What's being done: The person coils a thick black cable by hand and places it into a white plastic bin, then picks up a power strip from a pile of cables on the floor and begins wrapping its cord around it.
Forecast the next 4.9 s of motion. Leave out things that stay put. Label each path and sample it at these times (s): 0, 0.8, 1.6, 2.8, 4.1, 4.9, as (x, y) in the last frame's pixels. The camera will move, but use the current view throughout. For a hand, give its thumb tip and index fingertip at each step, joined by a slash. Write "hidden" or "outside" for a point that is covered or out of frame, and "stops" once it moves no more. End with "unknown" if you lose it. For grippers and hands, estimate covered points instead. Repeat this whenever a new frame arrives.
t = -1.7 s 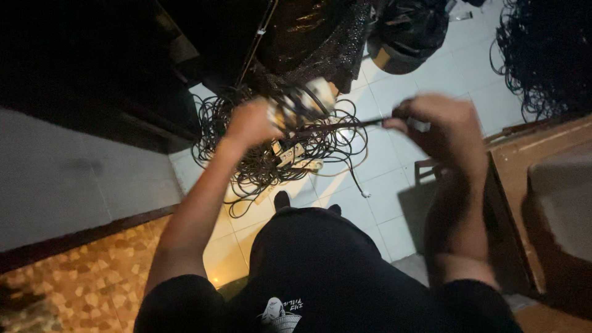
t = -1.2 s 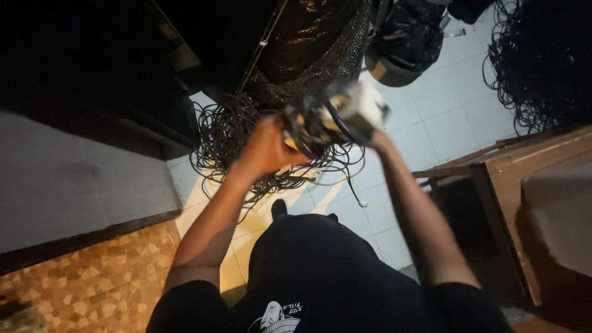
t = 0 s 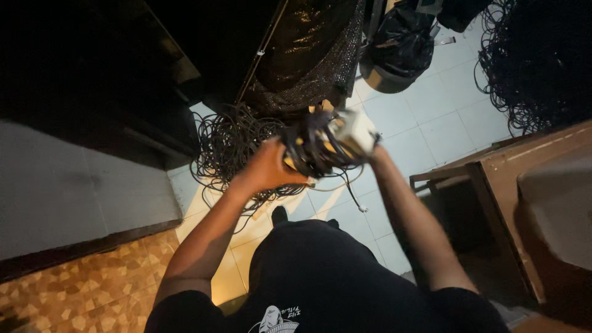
white power strip with thick black cord: (328, 142) (308, 137) (247, 67) (273, 74) (280, 69) (340, 164)
left hand: (306, 178)/(305, 151) (288, 159)/(279, 143) (247, 112)/(235, 95) (265, 116)/(247, 85) (266, 115)/(254, 80) (308, 179)/(309, 156)
right hand: (335, 136)/(328, 133) (348, 143)/(352, 130) (318, 174)/(318, 168) (317, 170)/(317, 168) (321, 167)/(324, 171) (362, 126)/(368, 112)

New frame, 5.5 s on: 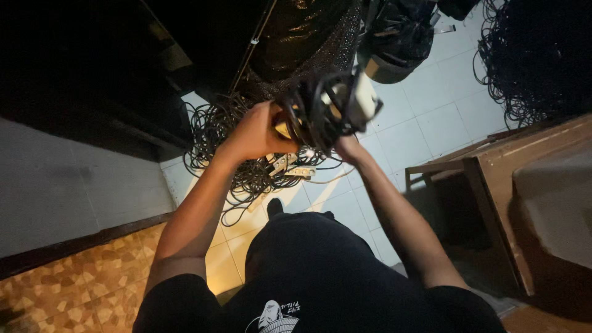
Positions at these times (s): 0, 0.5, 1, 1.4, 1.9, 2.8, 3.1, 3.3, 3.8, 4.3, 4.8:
white power strip with thick black cord: (326, 109) (255, 46) (332, 147) (340, 144) (271, 50) (350, 156) (318, 96) (285, 66) (299, 88) (317, 102) (356, 106)
left hand: (295, 149)/(296, 119) (260, 89)/(249, 72) (304, 150)/(301, 147) (314, 166)/(313, 137) (263, 96)/(254, 68) (322, 175)/(319, 149) (296, 137)/(296, 107) (277, 109)/(273, 85) (287, 126)/(266, 118) (308, 141)/(288, 131) (338, 139)/(329, 133)
right hand: (331, 122)/(320, 126) (318, 169)/(323, 159) (320, 114)/(333, 109) (350, 91)/(348, 104) (307, 160)/(309, 165) (354, 103)/(356, 102) (328, 131)/(325, 133) (317, 138)/(312, 141) (320, 143)/(320, 115) (318, 122)/(343, 87) (355, 124)/(403, 102)

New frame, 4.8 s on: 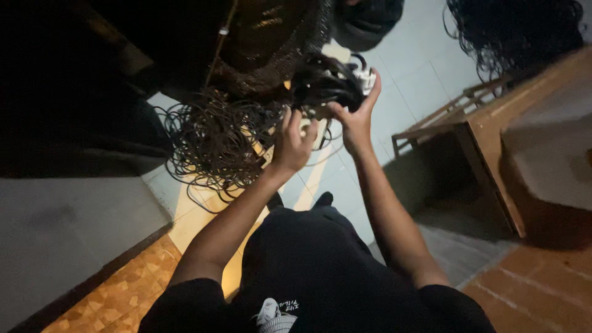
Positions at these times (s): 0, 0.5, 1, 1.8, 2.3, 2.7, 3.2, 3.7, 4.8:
white power strip with thick black cord: (327, 86) (381, 86) (491, 67) outside outside outside outside outside hidden
left hand: (315, 123)/(305, 118) (363, 110)/(351, 81) (465, 75)/(451, 41) outside outside outside outside outside (535, 95)/(530, 74)
right hand: (329, 105)/(374, 72) (387, 105)/(424, 87) (496, 89)/(532, 73) outside outside outside outside outside (572, 78)/(553, 75)

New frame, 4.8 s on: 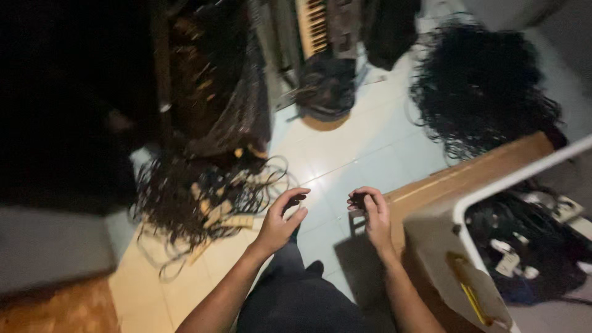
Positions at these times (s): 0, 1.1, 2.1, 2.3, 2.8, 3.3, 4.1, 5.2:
black cable with white plug: hidden hidden hidden hidden hidden (159, 217) (135, 244) (120, 216)
left hand: (306, 210)/(307, 192) (35, 282)/(33, 269) (104, 239)/(102, 234) (126, 232)/(124, 227) (146, 249)/(145, 247) (142, 247)/(144, 242) (138, 218)/(152, 239) (93, 230)/(97, 229)
right hand: (368, 197)/(359, 192) (138, 202)/(137, 206) (159, 199)/(159, 199) (161, 212)/(163, 208) (177, 214)/(178, 203) (153, 218)/(160, 219) (102, 246)/(116, 253) (117, 217)/(127, 221)

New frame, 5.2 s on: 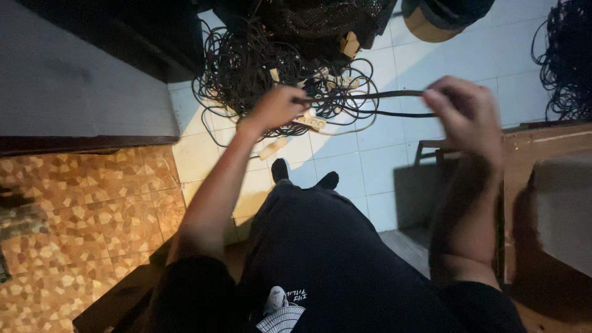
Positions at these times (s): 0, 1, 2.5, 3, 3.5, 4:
black cable with white plug: (379, 94) (380, 91) (342, 87) (394, 77) (347, 90) (386, 80)
left hand: (307, 106)/(307, 105) (320, 100)/(313, 100) (328, 85)/(322, 84) (311, 76)/(307, 73) (318, 80)/(318, 70) (291, 62)/(289, 50)
right hand: (418, 98)/(416, 105) (423, 103)/(428, 123) (346, 100)/(351, 98) (450, 91)/(451, 106) (360, 108)/(362, 105) (410, 84)/(406, 95)

